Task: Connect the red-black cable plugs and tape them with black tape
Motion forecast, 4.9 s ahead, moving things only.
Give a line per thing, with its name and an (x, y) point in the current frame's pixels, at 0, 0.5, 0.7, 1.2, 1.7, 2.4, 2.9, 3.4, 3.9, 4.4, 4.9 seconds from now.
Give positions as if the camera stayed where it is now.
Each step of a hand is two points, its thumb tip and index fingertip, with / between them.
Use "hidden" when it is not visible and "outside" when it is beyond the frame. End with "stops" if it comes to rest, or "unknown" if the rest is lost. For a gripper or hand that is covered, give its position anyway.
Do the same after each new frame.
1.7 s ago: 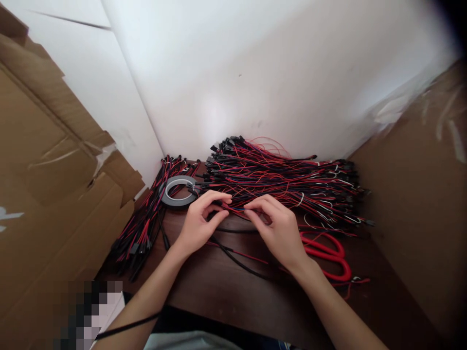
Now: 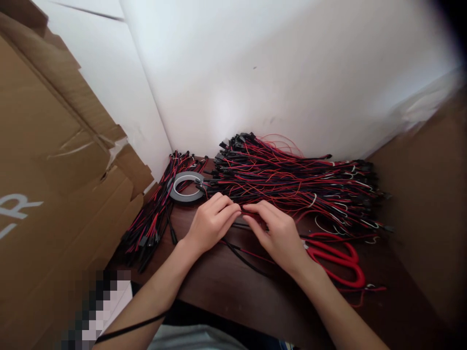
red-black cable assembly with plugs: (242, 213) (242, 215) (241, 210) (243, 217) (250, 216) (249, 217) (249, 217) (249, 222) (248, 225) (239, 222) (226, 243)
left hand: (239, 212)/(243, 211) (240, 212)/(238, 216) (232, 205)/(230, 210) (234, 206)/(227, 224) (243, 219)/(246, 212) (241, 217)/(249, 204) (240, 217)/(247, 214) (247, 222)/(250, 213) (247, 221)/(243, 230) (225, 224)/(229, 210) (209, 242)/(215, 229)
right hand: (248, 214)/(242, 211) (245, 216)/(244, 222) (251, 213)/(250, 220) (255, 217)/(258, 227) (261, 214)/(264, 226) (259, 216)/(262, 229) (258, 217)/(261, 230) (252, 219)/(253, 230) (252, 222)/(254, 233) (256, 224)/(260, 236) (240, 244)/(243, 255)

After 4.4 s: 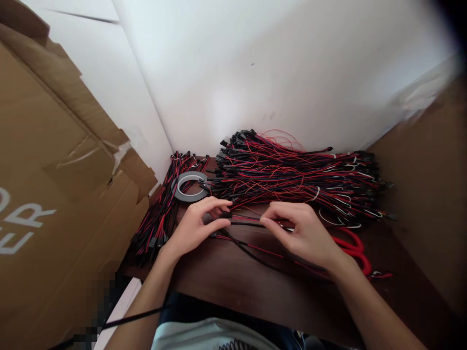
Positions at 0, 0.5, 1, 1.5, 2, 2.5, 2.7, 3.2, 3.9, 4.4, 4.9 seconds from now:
red-black cable assembly with plugs: (246, 219) (233, 240) (230, 241) (232, 242) (233, 244) (239, 245) (244, 247) (244, 244) (248, 240) (251, 235) (253, 229)
left hand: (232, 222)/(235, 208) (217, 240)/(222, 227) (216, 240)/(222, 235) (217, 240)/(222, 235) (216, 240)/(222, 237) (228, 240)/(234, 230) (241, 244)/(242, 244) (240, 239)/(242, 243) (248, 238)/(246, 239) (242, 234)/(244, 238) (250, 229)/(254, 230)
right hand: (263, 220)/(267, 232) (247, 240)/(251, 251) (243, 240)/(244, 248) (251, 241)/(250, 248) (251, 246)/(253, 256) (251, 245)/(252, 255) (250, 246)/(253, 255) (249, 240)/(252, 250) (251, 235)/(253, 245) (250, 235)/(253, 243) (251, 229)/(254, 236)

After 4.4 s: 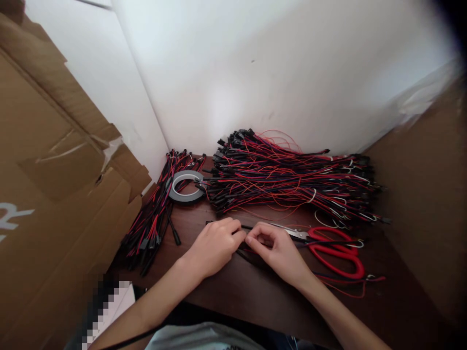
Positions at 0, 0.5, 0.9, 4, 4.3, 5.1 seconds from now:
red-black cable assembly with plugs: (246, 236) (248, 231) (246, 232) (255, 232) (242, 224) (243, 219)
left hand: (237, 236)/(239, 239) (245, 231)/(249, 232) (246, 235)/(244, 237) (242, 229)/(244, 232) (240, 225)/(242, 228) (239, 221)/(241, 223)

